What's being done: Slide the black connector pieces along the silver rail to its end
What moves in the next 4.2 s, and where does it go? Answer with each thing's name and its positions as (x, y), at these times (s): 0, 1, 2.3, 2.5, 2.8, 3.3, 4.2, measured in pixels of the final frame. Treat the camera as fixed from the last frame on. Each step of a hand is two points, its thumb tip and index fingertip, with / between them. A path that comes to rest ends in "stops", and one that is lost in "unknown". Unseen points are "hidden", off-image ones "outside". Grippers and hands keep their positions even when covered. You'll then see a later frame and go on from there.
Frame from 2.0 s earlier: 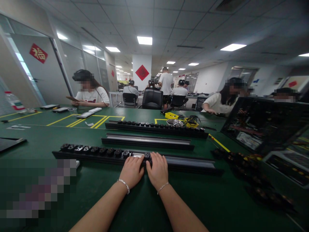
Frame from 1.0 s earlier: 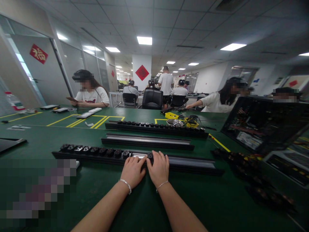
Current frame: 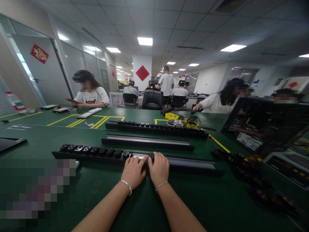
black connector piece: (152, 156) (154, 157) (152, 156) (154, 157) (156, 157) stops
left hand: (144, 170)/(147, 156) (143, 165)/(148, 160) (141, 165)/(142, 164) stops

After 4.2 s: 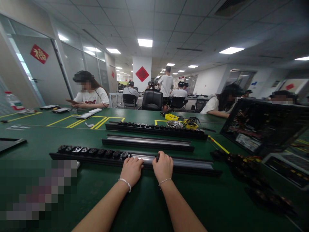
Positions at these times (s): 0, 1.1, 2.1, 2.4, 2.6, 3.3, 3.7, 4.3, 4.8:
black connector piece: (158, 157) (163, 157) (167, 158) stops
left hand: (141, 166)/(144, 164) (141, 165)/(144, 164) (141, 165)/(143, 163) (141, 165)/(144, 163) (142, 165)/(144, 163) (142, 169)/(143, 158) (143, 172)/(140, 158) stops
right hand: (157, 159)/(158, 154) (163, 159)/(163, 154) (166, 159)/(167, 154) (167, 160)/(169, 154) (169, 160)/(170, 154) (169, 159)/(171, 155) (169, 160)/(170, 156) stops

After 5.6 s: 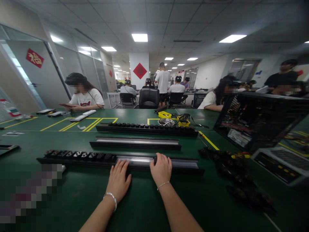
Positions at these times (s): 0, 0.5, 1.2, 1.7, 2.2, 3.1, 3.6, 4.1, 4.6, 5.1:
black connector piece: (156, 159) (158, 159) (161, 160) (162, 160) (166, 160) (168, 160) (169, 160) (169, 160) (171, 160) (175, 161)
left hand: (127, 174)/(129, 162) (149, 168)/(148, 157) (147, 168)/(148, 164) (146, 168)/(146, 166) stops
right hand: (155, 161)/(156, 155) (157, 161)/(160, 154) (160, 161)/(163, 153) (161, 161)/(164, 154) (165, 162)/(167, 155) (167, 161)/(169, 154) (168, 162)/(170, 155) (169, 162)/(170, 155) (170, 162)/(171, 155) (173, 162)/(175, 157)

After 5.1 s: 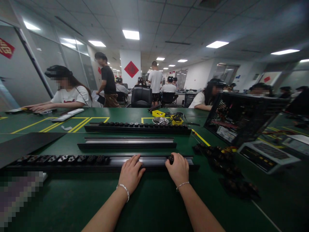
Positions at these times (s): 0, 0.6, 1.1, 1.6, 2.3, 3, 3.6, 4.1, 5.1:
black connector piece: (171, 159) (173, 158) (175, 159) (179, 158) (182, 158) (186, 158) (189, 159) (191, 158) (194, 158)
right hand: (170, 160)/(171, 154) (173, 160)/(173, 153) (174, 160)/(175, 153) (178, 160)/(178, 154) (180, 160)/(181, 153) (183, 160)/(185, 155) (186, 159)/(187, 154) (188, 159)/(191, 152) (192, 159)/(193, 153)

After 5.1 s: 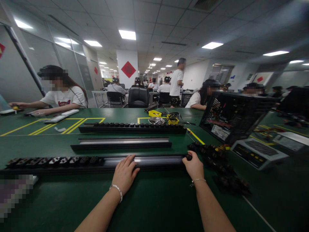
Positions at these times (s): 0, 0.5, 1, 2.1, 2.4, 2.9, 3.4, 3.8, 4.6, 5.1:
black connector piece: (189, 157) (201, 157) (195, 154) (196, 155) (196, 155) hidden hidden hidden hidden hidden
left hand: (137, 168)/(137, 166) (137, 168)/(137, 166) (137, 168)/(137, 167) (137, 168)/(136, 167) (137, 169)/(136, 167) (131, 169)/(131, 160) (105, 166)/(102, 158) (105, 165)/(101, 158) (106, 166)/(104, 159) (105, 165)/(104, 158)
right hand: (186, 158)/(188, 152) (196, 157)/(199, 154) (194, 155)/(196, 151) (194, 155)/(194, 151) (195, 154)/(194, 150) (196, 155)/(194, 149) (187, 158)/(184, 151) (170, 162)/(169, 158) (170, 162)/(169, 162) (170, 162)/(169, 162)

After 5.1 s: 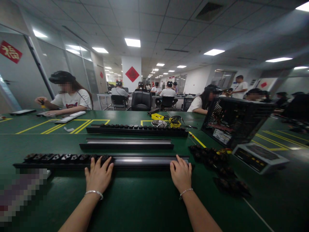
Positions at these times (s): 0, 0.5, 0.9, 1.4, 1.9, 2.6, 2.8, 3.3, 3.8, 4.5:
black connector piece: (105, 159) (107, 159) (108, 159) (110, 159) (112, 159) (115, 159) (116, 159) (118, 159) (120, 158) (123, 158)
left hand: (111, 164)/(110, 157) (112, 164)/(111, 157) (113, 164)/(113, 157) (115, 164)/(115, 157) (117, 164)/(116, 157) (120, 165)/(120, 157) (121, 165)/(120, 157) (123, 166)/(122, 157) (125, 166)/(124, 158) (127, 167)/(127, 158)

